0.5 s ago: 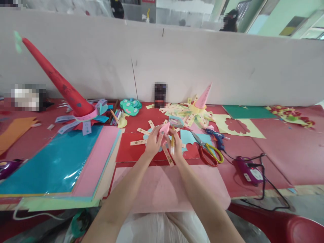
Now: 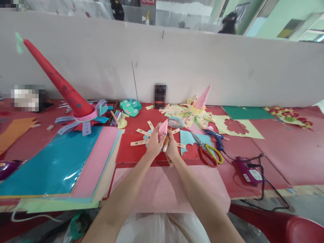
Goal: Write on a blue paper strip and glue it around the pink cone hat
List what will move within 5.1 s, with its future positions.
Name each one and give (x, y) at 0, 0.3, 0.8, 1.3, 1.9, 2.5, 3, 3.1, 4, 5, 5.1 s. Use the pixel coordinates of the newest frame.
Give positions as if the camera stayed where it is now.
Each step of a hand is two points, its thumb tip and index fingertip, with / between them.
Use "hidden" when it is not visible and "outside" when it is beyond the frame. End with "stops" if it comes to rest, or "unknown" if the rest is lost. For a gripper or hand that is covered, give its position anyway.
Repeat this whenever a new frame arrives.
pink cone hat with blue base and yellow strips: (163, 133) (161, 132) (160, 132) (153, 130) (149, 127) (154, 130) (159, 133) stops
yellow marker pen: (166, 144) (166, 145) (166, 145) (177, 141) (190, 136) (195, 135) (194, 135) (194, 135) (192, 136) hidden hidden
left hand: (165, 134)/(162, 123) (165, 135)/(157, 122) (164, 134)/(156, 120) (158, 131)/(148, 118) (154, 126)/(134, 116) unknown

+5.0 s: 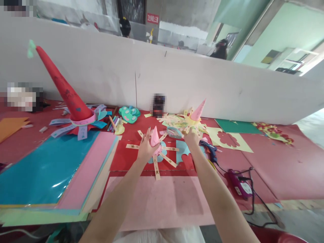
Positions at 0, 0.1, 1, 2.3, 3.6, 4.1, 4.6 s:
light blue paper strip loop with writing: (174, 132) (174, 132) (170, 136) (169, 145) (173, 149) (171, 147) (170, 147)
right hand: (186, 133)/(190, 129) (183, 133)/(185, 129) (177, 135)/(178, 136) (175, 142)/(175, 144) (176, 142)/(177, 147) (171, 146)/(172, 144) (172, 146)/(173, 139)

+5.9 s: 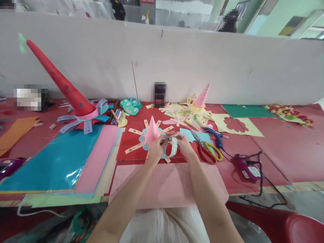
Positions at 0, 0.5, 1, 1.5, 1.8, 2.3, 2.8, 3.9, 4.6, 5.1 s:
light blue paper strip loop with writing: (171, 145) (170, 144) (168, 146) (168, 145) (170, 144) (168, 146) (172, 140) (165, 141) (171, 135) (170, 132)
left hand: (166, 137)/(164, 135) (164, 138)/(168, 135) (164, 138)/(167, 134) (165, 137)/(167, 135) (167, 139)/(168, 135) (162, 135)/(165, 133) (165, 135)/(169, 139) (161, 134)/(162, 131) (164, 136)/(160, 129) (166, 138)/(160, 130)
right hand: (171, 139)/(173, 138) (177, 131)/(173, 139) (170, 139)/(171, 141) (172, 139)/(172, 141) (175, 137)/(174, 139) (171, 141)/(173, 143) (180, 132)/(179, 136) (169, 144)/(170, 145) (182, 131)/(183, 136) (185, 128)/(183, 127)

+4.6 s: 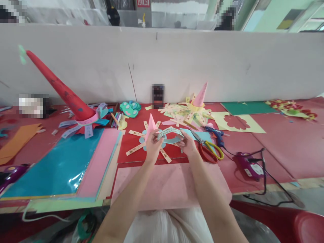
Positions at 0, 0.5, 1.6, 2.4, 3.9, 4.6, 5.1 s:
left hand: (163, 137)/(160, 131) (165, 139)/(159, 132) (169, 141)/(168, 141) stops
right hand: (181, 131)/(182, 136) (184, 128)/(182, 127) (175, 135)/(176, 137) (173, 137)/(175, 139) (173, 137)/(175, 139) (172, 139)/(173, 141) (172, 139)/(172, 141)

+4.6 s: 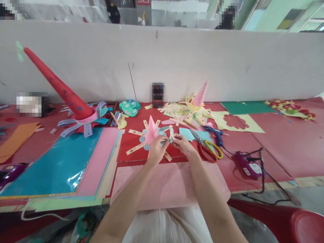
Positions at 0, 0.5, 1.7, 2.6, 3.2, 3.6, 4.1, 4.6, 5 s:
light blue paper strip loop with writing: (168, 134) (168, 134) (169, 136) (170, 141) (170, 142) (168, 146) (168, 146) (168, 146) (175, 139)
left hand: (168, 140)/(168, 140) (168, 140)/(169, 140) (170, 141)/(170, 142) (173, 144)/(175, 144) (168, 142)/(172, 140) (167, 141)/(170, 139) (167, 140)/(168, 139) (168, 140)/(165, 135) (168, 139)/(168, 133)
right hand: (172, 138)/(172, 141) (171, 139)/(172, 140) (176, 132)/(174, 139) (171, 137)/(170, 141) (172, 135)/(173, 141) (171, 139)/(171, 139) (170, 140)/(172, 140) (171, 136)/(173, 138) (180, 128)/(179, 131)

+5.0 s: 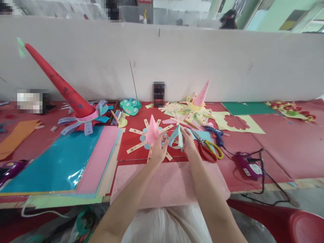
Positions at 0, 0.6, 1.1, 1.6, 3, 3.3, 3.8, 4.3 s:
light blue paper strip loop with writing: (176, 138) (175, 144) (174, 144) (175, 144) (171, 147) (168, 147) (170, 141) (174, 127)
left hand: (169, 139)/(168, 132) (168, 139)/(167, 135) (167, 139)/(166, 135) (166, 137)/(166, 136) (166, 138)/(166, 139) (166, 137)/(165, 137) (163, 135)/(164, 135) (167, 137)/(165, 131)
right hand: (181, 128)/(180, 130) (181, 128)/(175, 126) (173, 134)/(173, 132) (171, 139)/(172, 138) unknown

